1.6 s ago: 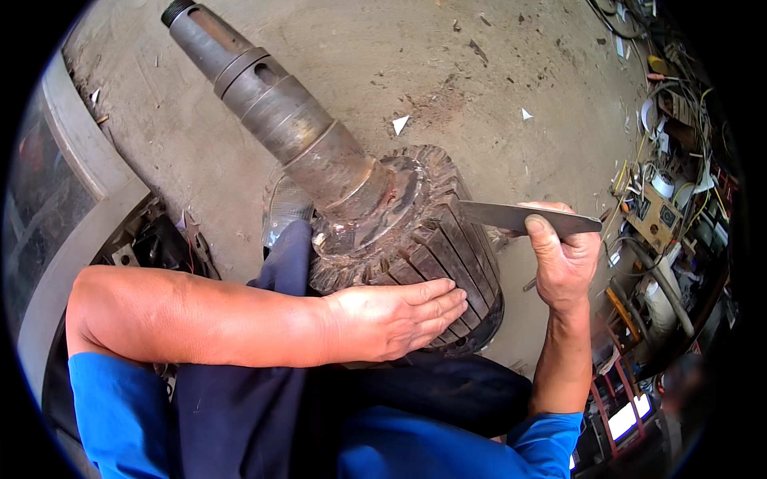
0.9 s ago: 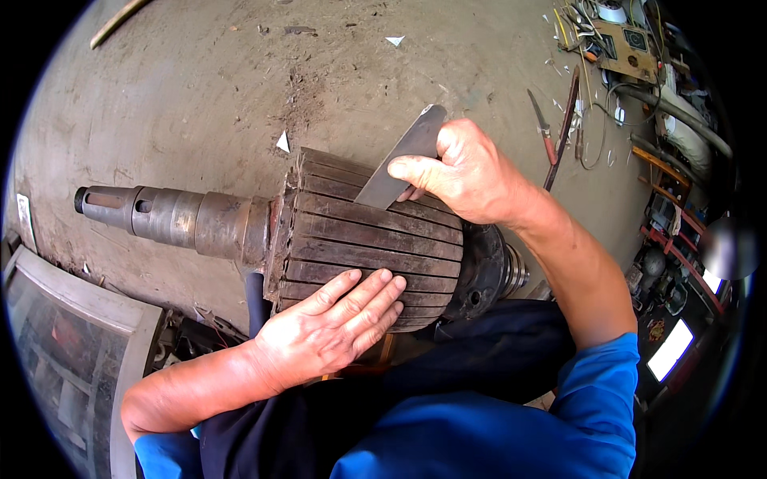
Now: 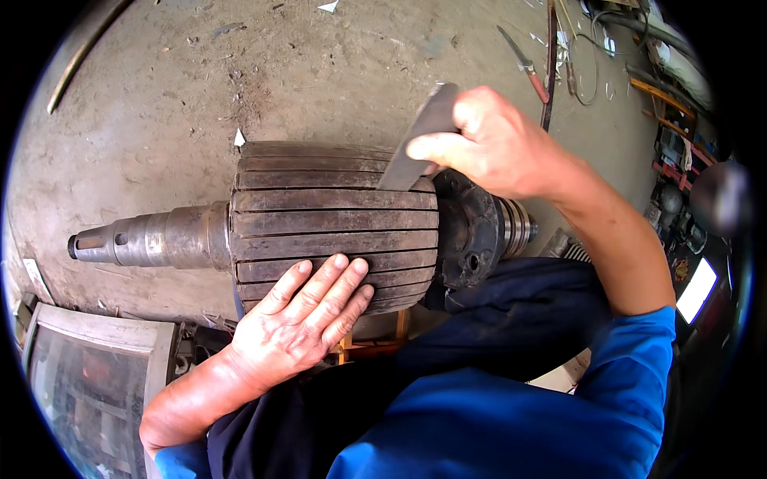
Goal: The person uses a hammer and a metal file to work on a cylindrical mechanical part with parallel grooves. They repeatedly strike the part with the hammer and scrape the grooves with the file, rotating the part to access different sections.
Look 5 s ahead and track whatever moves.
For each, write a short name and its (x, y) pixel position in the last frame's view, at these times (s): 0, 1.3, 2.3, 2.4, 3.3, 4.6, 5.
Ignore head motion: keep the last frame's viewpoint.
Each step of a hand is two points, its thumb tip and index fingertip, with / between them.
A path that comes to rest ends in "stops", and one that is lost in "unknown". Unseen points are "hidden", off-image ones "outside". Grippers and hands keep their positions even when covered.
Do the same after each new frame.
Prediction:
flat toothed metal file blade: (418, 138) (466, 188) (298, 128) (323, 153) (428, 172) (402, 162) (394, 170)
left hand: (328, 319)/(363, 288) (329, 317)/(361, 283) (340, 323)/(371, 287) (344, 325)/(373, 286) (364, 317)/(382, 274) (365, 324)/(382, 281) (351, 327)/(366, 280)
right hand: (412, 155)/(430, 162) (454, 199)/(463, 186) (300, 157)/(306, 157) (327, 159)/(316, 155) (438, 183)/(447, 175) (416, 171)/(422, 161) (417, 174)/(427, 160)

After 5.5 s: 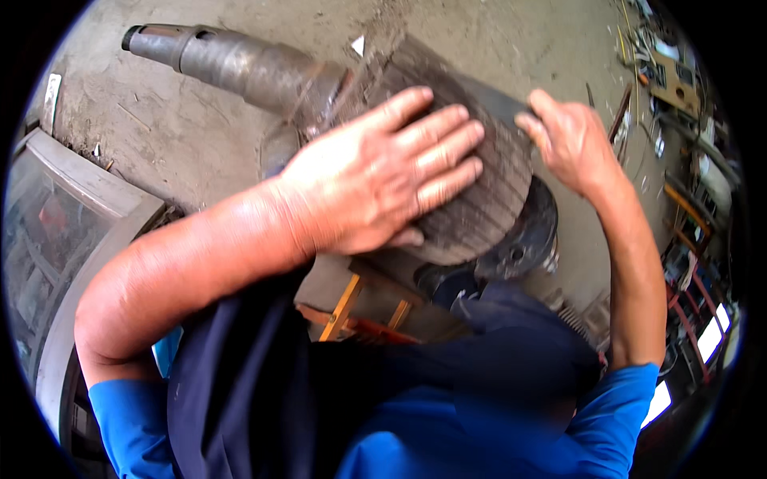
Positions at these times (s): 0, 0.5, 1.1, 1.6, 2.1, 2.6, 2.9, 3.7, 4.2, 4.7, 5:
grooved metal rotor with shaft: (401, 138) (412, 157) (373, 128) (363, 131) (350, 184) stops
flat toothed metal file blade: (501, 105) (482, 71) (456, 65) (445, 76) (451, 116) (441, 156) (435, 172) (420, 236) (417, 244) (428, 247) (359, 211)
small yellow block: hidden (383, 258) (343, 225) (326, 210) (385, 286) hidden hidden hidden hidden hidden hidden
left hand: (410, 234)/(476, 164) (422, 213)/(480, 153) (370, 260)/(374, 241) (359, 246)/(365, 233) (391, 276)/(414, 251) (395, 276)/(429, 254) (390, 283)/(426, 259) (348, 316)/(376, 301) (346, 318)/(371, 301) (341, 311)/(378, 295) (339, 313)/(382, 296)
right hand: (520, 120)/(541, 116) (498, 91)/(509, 82) (485, 90)/(493, 87) (471, 95)/(476, 95) (475, 134)/(480, 132) (470, 182)/(474, 165) (461, 193)/(467, 178) (448, 262)/(446, 245) (458, 277)/(445, 246) (466, 272)/(464, 254) (416, 255)/(429, 251)

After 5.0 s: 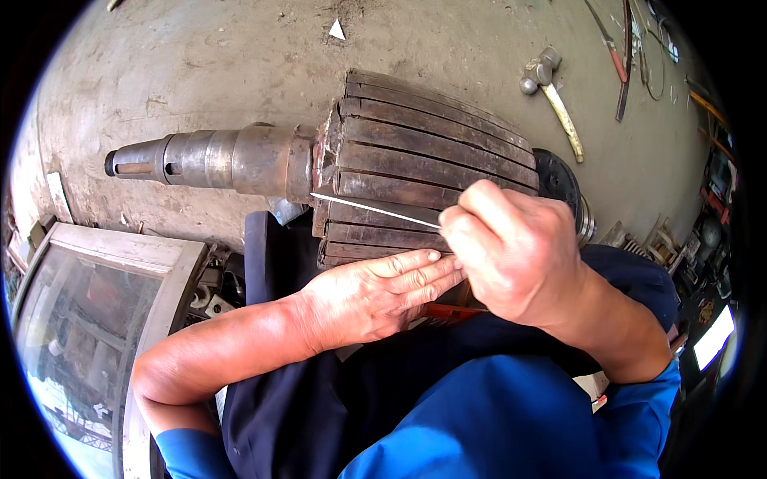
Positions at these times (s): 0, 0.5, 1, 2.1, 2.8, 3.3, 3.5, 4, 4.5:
flat toothed metal file blade: (389, 213) (442, 225) (424, 219) (385, 272) (412, 241) (408, 266) (420, 270) (396, 229) (425, 315)
left hand: (400, 310)/(440, 284) (400, 309)/(443, 281) (413, 317)/(444, 287) stops
right hand: (461, 246)/(474, 238) (501, 254)/(501, 236) (491, 251)/(484, 224) (386, 272)/(383, 250) (415, 267)/(398, 229) (416, 283)/(408, 257) (428, 291)/(419, 264) (418, 264)/(387, 230) (440, 331)/(443, 327)

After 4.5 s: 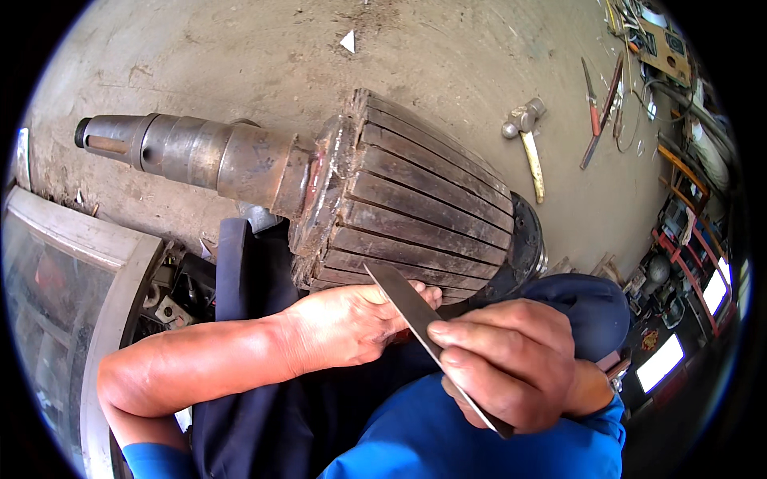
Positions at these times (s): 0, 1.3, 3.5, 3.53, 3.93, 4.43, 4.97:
flat toothed metal file blade: (429, 341) (415, 340) (435, 287) (412, 277) (435, 273) (422, 245) (409, 239)
ball-peen hammer: (524, 121) (524, 121) outside outside outside hidden (618, 470)
left hand: (380, 339)/(410, 310) (339, 334)/(342, 320) (373, 277)/(374, 275) (372, 275)/(371, 275) (374, 268)/(375, 266) (392, 252)/(375, 249) (399, 252)/(384, 241)
right hand: (438, 355)/(451, 352) (418, 337)/(428, 333) (523, 438)/(539, 426) (524, 430)/(541, 415) (533, 436)/(552, 426) (552, 425)/(589, 391) (554, 429)/(596, 310)

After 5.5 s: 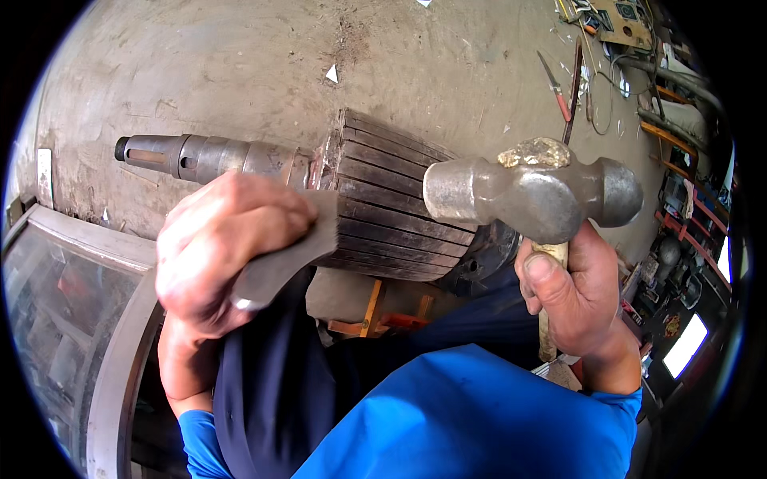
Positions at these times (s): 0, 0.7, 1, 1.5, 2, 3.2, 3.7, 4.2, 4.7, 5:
flat toothed metal file blade: (291, 254) (334, 261) (345, 254) (360, 245) (374, 229) hidden hidden hidden (297, 231) (311, 239)
ball-peen hammer: (537, 199) (499, 219) (496, 220) (483, 285) (463, 338) (489, 298) (499, 272) (495, 242) (507, 147) (505, 150)
left hand: (316, 268)/(302, 227) (345, 282)/(332, 259) (351, 274)/(345, 248) (351, 263)/(355, 235) (345, 269)/(366, 233) (343, 240)/(360, 218) (336, 227)/(355, 211) (338, 224)/(363, 202) (317, 257)/(290, 219) (341, 251)/(309, 217)
right hand: (521, 259)/(516, 225) (491, 275)/(484, 227) (490, 274)/(482, 232) (464, 322)/(452, 255) (460, 361)/(479, 292) (482, 317)/(492, 258) (501, 306)/(473, 257) (500, 298)/(500, 233) (512, 191)/(483, 172) (510, 199)/(481, 170)

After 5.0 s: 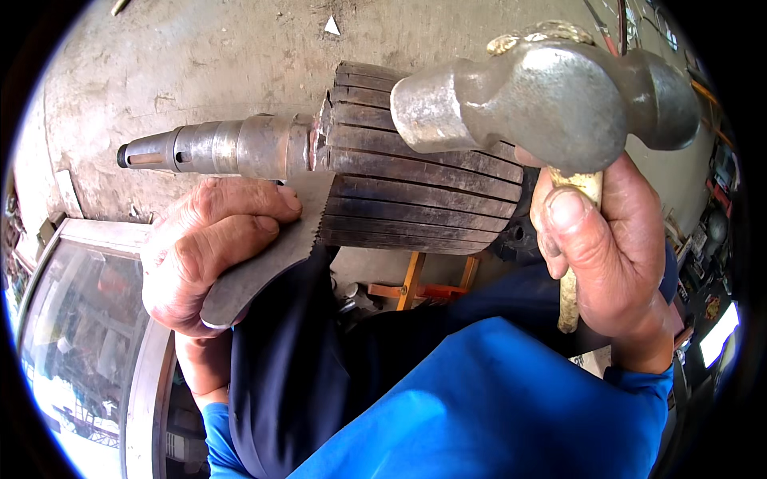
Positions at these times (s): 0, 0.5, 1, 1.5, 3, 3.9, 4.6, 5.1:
flat toothed metal file blade: (276, 251) (358, 232) (372, 220) (369, 231) hidden (297, 219) (323, 183) hidden
ball-peen hammer: (551, 108) (561, 170) (557, 290) (561, 299) (498, 267) (561, 143) (606, 204) (591, 198)
left hand: (314, 262)/(273, 222) (362, 239)/(343, 209) (338, 225)/(352, 204) (340, 239)/(353, 212) (339, 209)/(370, 186) (314, 243)/(296, 189) (330, 185)/(338, 163) (331, 195)/(371, 158)
right hand: (557, 190)/(518, 135) (544, 258)/(532, 193) (536, 344)/(527, 292) (522, 374)/(516, 302) (503, 332)/(488, 272) (545, 229)/(546, 208) (550, 303)/(531, 203) (516, 347)/(502, 239)

